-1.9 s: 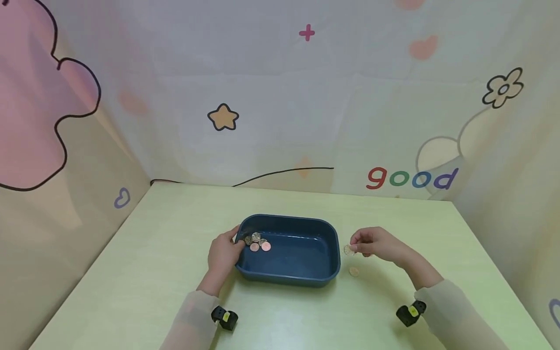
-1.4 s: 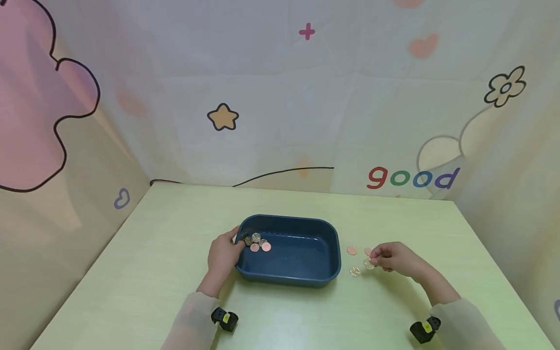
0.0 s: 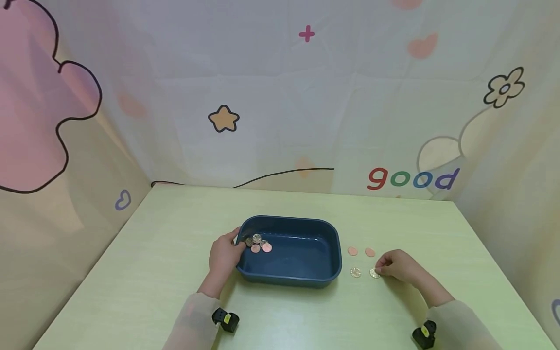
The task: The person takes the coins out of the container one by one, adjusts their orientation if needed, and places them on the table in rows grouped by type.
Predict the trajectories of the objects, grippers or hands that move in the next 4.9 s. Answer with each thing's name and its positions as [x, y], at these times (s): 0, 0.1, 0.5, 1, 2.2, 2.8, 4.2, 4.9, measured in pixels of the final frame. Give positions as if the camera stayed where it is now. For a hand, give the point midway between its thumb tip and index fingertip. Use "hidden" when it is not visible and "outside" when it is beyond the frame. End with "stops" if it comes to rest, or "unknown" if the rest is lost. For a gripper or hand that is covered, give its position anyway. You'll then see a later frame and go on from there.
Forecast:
right hand: [373, 264] [373, 264] [374, 264] [372, 248] [289, 220] [279, 227] [270, 244] [271, 243]

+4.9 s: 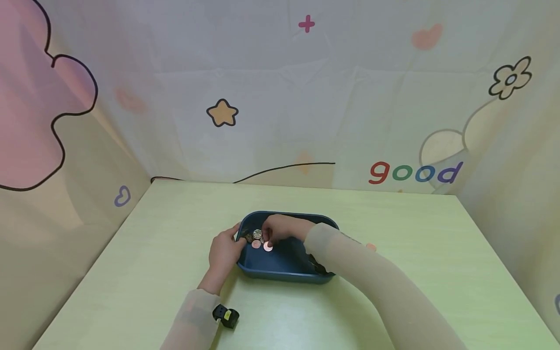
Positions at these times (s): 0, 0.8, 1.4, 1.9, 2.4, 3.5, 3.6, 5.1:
copper coin: [268, 246] [283, 229] [315, 230] [355, 233] [387, 244] [390, 248] stops
right hand: [272, 239] [286, 223] [317, 224] [353, 229] [384, 238] [389, 241] [389, 242] [388, 232]

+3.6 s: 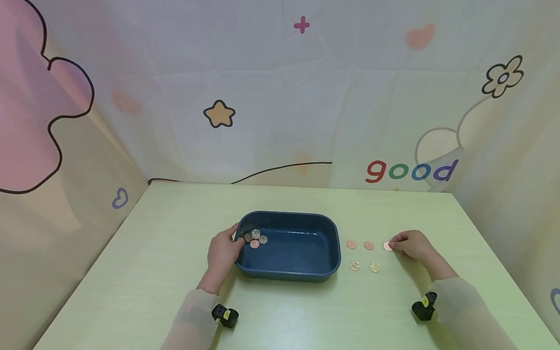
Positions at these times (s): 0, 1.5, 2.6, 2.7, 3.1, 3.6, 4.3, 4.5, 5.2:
right hand: [386, 240] [385, 231] [319, 205] [311, 208] [292, 214] [277, 229] [268, 234] [268, 236] [268, 238]

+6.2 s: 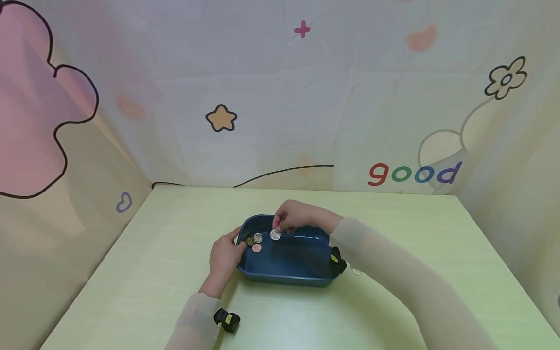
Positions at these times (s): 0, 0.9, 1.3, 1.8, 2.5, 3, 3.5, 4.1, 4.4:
silver coin: [275, 234] [337, 236] [366, 246] [392, 262] [399, 270] stops
right hand: [279, 227] [336, 230] [364, 240] [390, 254] [396, 260] [395, 261] [396, 260] [394, 253] [386, 240]

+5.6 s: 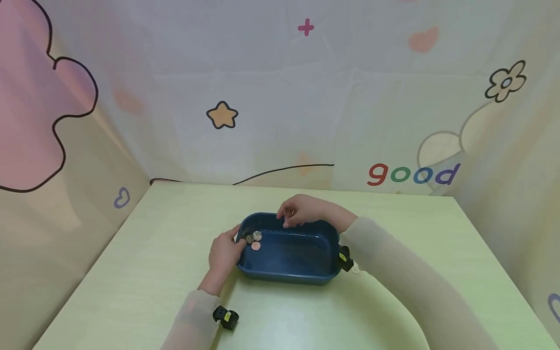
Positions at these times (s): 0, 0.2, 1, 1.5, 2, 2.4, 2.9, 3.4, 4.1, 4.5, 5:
gold coin: [257, 235] [257, 235] [257, 235] [256, 238] [260, 241] [261, 237] [288, 229] [345, 233] [401, 262] [415, 268] [420, 271]
right hand: [285, 219] [275, 222] [262, 229] [262, 233] [265, 235] [267, 231] [293, 223] [343, 227] [397, 255] [410, 259] [415, 262]

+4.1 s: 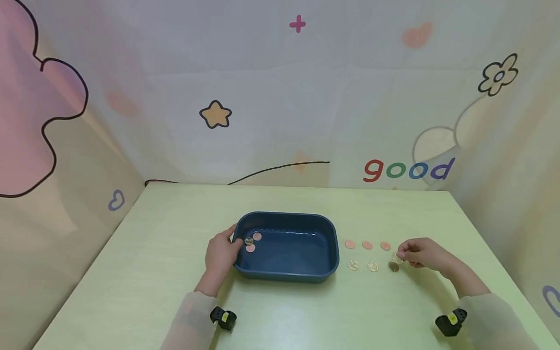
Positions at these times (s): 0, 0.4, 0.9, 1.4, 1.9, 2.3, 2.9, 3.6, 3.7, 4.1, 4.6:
gold coin: [397, 258] [411, 264] [417, 267] stops
right hand: [393, 251] [406, 254] [411, 258] [411, 258] [411, 257] [403, 237] [336, 214] [278, 220] [273, 223] [263, 229] [260, 233]

